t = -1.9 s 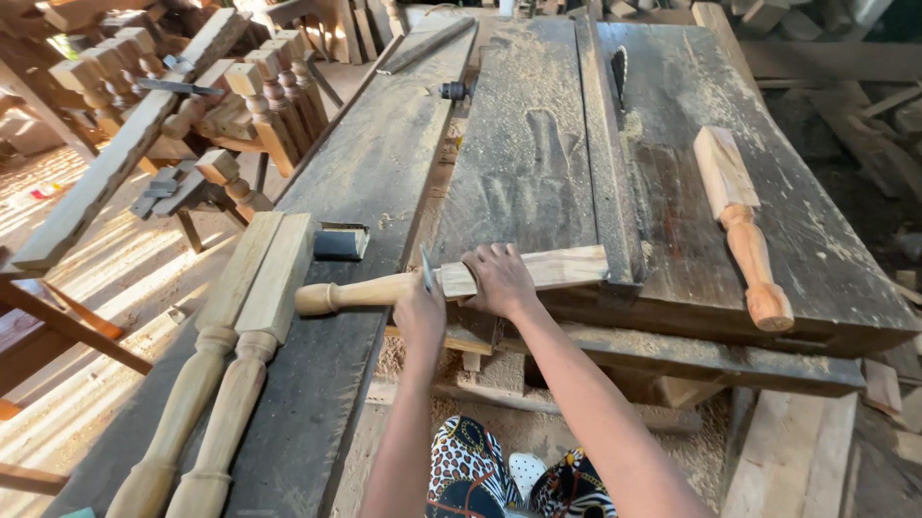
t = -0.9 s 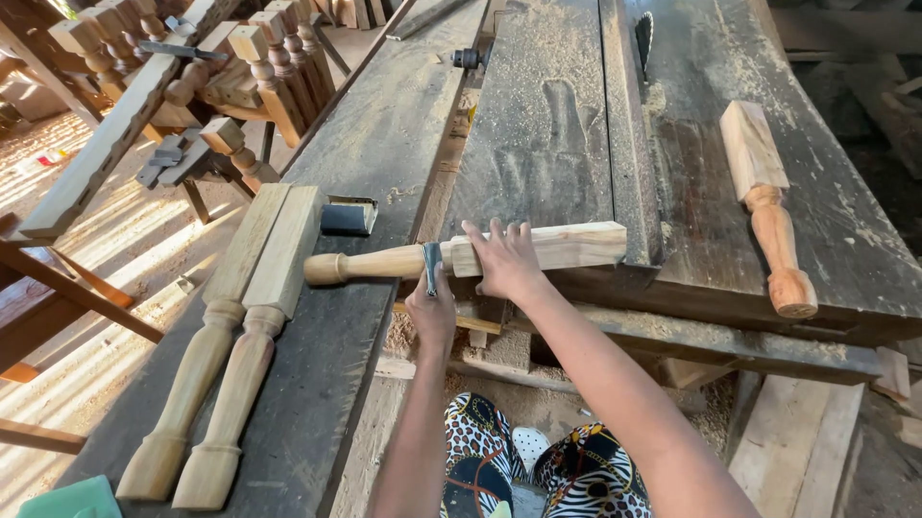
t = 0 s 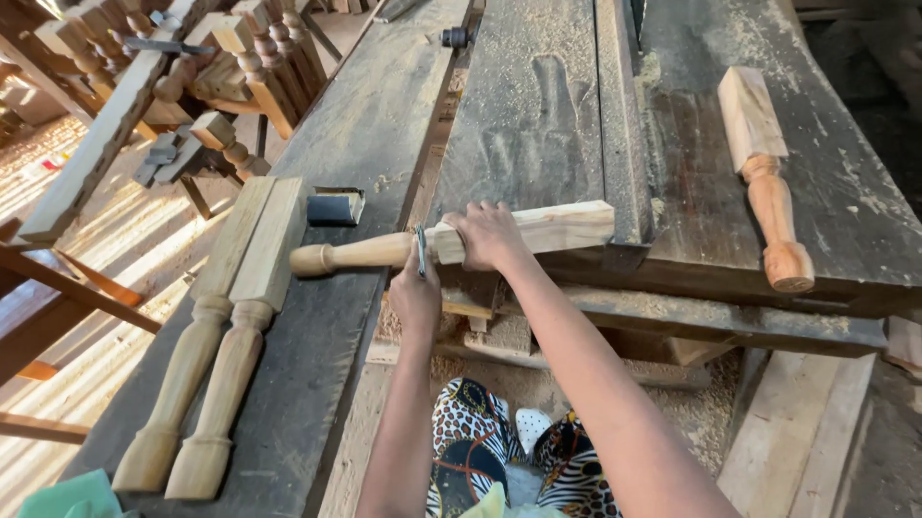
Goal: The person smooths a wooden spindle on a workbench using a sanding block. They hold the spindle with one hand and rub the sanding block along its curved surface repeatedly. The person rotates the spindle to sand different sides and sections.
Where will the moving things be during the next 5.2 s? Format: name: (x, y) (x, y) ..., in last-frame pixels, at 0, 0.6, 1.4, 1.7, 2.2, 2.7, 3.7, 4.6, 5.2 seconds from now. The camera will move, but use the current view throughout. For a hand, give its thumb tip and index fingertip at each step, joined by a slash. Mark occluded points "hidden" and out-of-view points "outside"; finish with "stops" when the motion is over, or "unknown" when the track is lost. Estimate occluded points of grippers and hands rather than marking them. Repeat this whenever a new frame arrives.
folded blue-gray sandpaper pad: (421, 249) (424, 257) (410, 215) (415, 258) (430, 249) (427, 246) (390, 236) (408, 218) (401, 252)
left hand: (429, 251)/(418, 245) (427, 261)/(414, 241) (419, 224)/(407, 240) (424, 259)/(417, 257) (425, 280)/(410, 234) (431, 276)/(412, 239) (403, 240)/(409, 271) (417, 226)/(411, 252) (415, 255)/(426, 272)

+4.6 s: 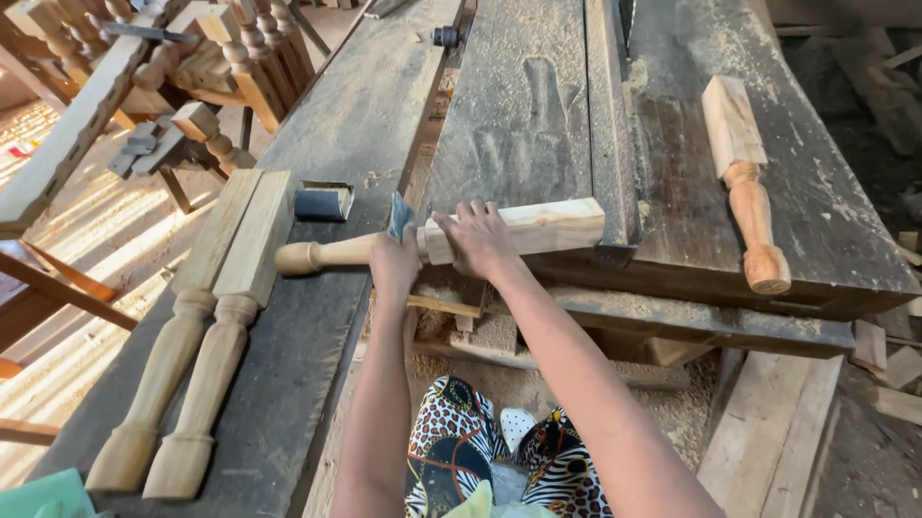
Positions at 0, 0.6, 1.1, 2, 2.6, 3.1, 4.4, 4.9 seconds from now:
folded blue-gray sandpaper pad: (399, 217) (392, 251) (401, 264) (395, 242) (400, 252) (412, 262) (414, 256) (417, 254)
left hand: (408, 226)/(401, 252) (406, 255)/(416, 273) (412, 262)/(422, 281) (411, 247)/(421, 274) (415, 258)/(425, 276) (417, 263)/(402, 248) stops
right hand: (468, 256)/(433, 217) (471, 255)/(441, 210) (456, 279)/(452, 218) stops

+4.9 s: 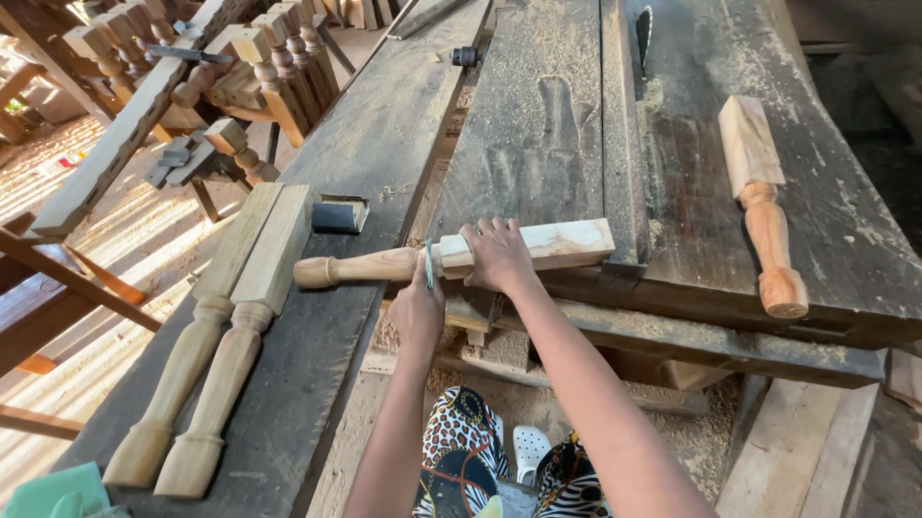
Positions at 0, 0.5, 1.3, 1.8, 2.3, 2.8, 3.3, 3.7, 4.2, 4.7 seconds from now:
folded blue-gray sandpaper pad: (429, 263) (428, 259) (425, 243) (418, 268) (418, 244) (418, 231) (414, 242) (418, 222) (423, 226) (419, 232)
left hand: (432, 274)/(420, 255) (430, 272)/(419, 255) (428, 252)/(420, 248) (423, 269)/(418, 262) (427, 251)/(417, 268) (426, 242)/(416, 256) (422, 256)/(413, 260) (422, 237)/(413, 244) stops
right hand: (467, 288)/(465, 230) (465, 294)/(464, 239) (466, 286)/(467, 239) (477, 268)/(463, 229) (473, 271)/(463, 228) (473, 272)/(459, 225) (468, 276)/(457, 232) stops

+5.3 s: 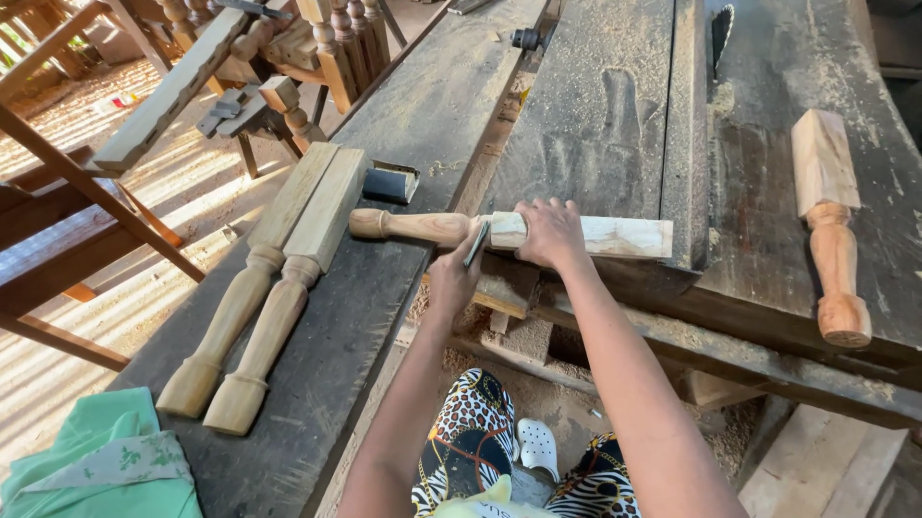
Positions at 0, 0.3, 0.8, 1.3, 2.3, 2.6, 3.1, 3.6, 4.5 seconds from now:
folded blue-gray sandpaper pad: (477, 243) (483, 203) (480, 202) (468, 259) (468, 205) (468, 218) (472, 199) (471, 196) (455, 310)
left hand: (481, 249)/(479, 221) (486, 213)/(477, 210) (484, 212)/(472, 228) (477, 262)/(479, 262) (477, 217)/(464, 238) (477, 230)/(468, 249) (473, 211)/(466, 219) (474, 210)/(465, 218) (461, 316)/(446, 300)
right hand: (523, 258)/(520, 217) (521, 260)/(520, 212) (532, 253)/(521, 213) (532, 255)/(525, 216) (542, 250)/(516, 210) (533, 256)/(515, 211) (534, 244)/(515, 208) (530, 239)/(516, 207) (478, 253)/(478, 216)

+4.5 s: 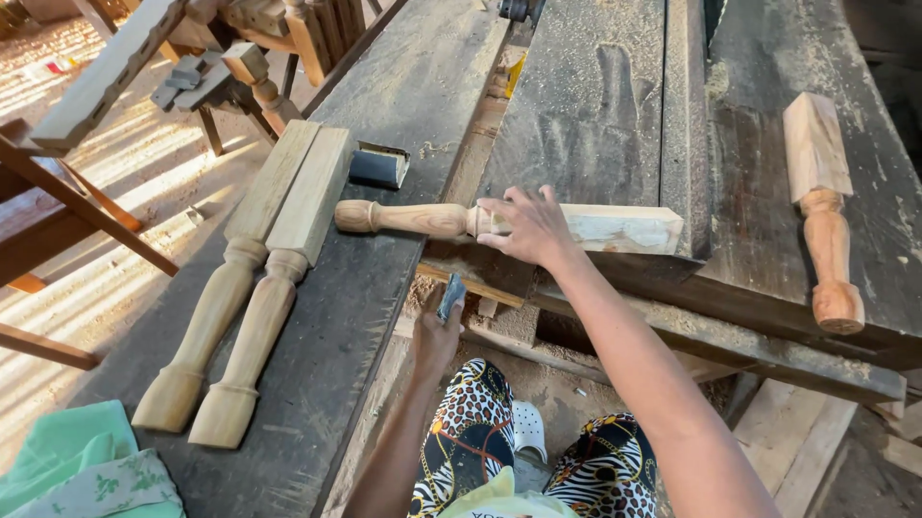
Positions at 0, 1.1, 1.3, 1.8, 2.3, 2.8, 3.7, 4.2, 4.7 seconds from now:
folded blue-gray sandpaper pad: (451, 296) (448, 299) (439, 294) (446, 244) (489, 237) (495, 232) (493, 222) (490, 221) (491, 231)
left hand: (458, 303)/(441, 287) (455, 312)/(462, 330) (448, 301)/(457, 308) (454, 247)/(445, 229) (484, 254)/(470, 211) (480, 250)/(486, 210) (485, 235)/(483, 206) (484, 235)/(480, 207) (482, 243)/(480, 214)
right hand: (477, 239)/(477, 199) (476, 213)/(474, 200) (471, 225)/(476, 204) (489, 235)/(482, 195) (523, 246)/(521, 192) (522, 250)/(522, 195) (519, 259)/(521, 197) stops

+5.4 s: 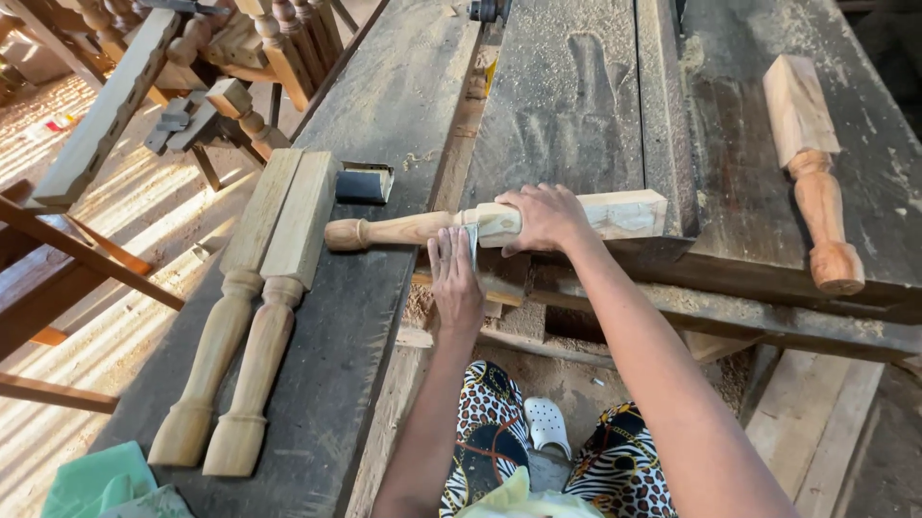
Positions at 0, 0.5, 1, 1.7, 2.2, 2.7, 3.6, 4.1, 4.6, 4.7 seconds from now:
folded blue-gray sandpaper pad: (470, 245) (470, 239) (468, 228) (475, 213) (474, 217) (473, 212) (473, 241) (472, 234) (472, 234) (471, 211)
left hand: (462, 265)/(457, 230) (464, 258)/(458, 226) (459, 249)/(455, 218) (469, 234)/(460, 203) (463, 236)/(460, 206) (463, 230)/(458, 201) (462, 262)/(458, 229) (461, 251)/(457, 222) (458, 257)/(456, 224) (461, 230)/(456, 203)

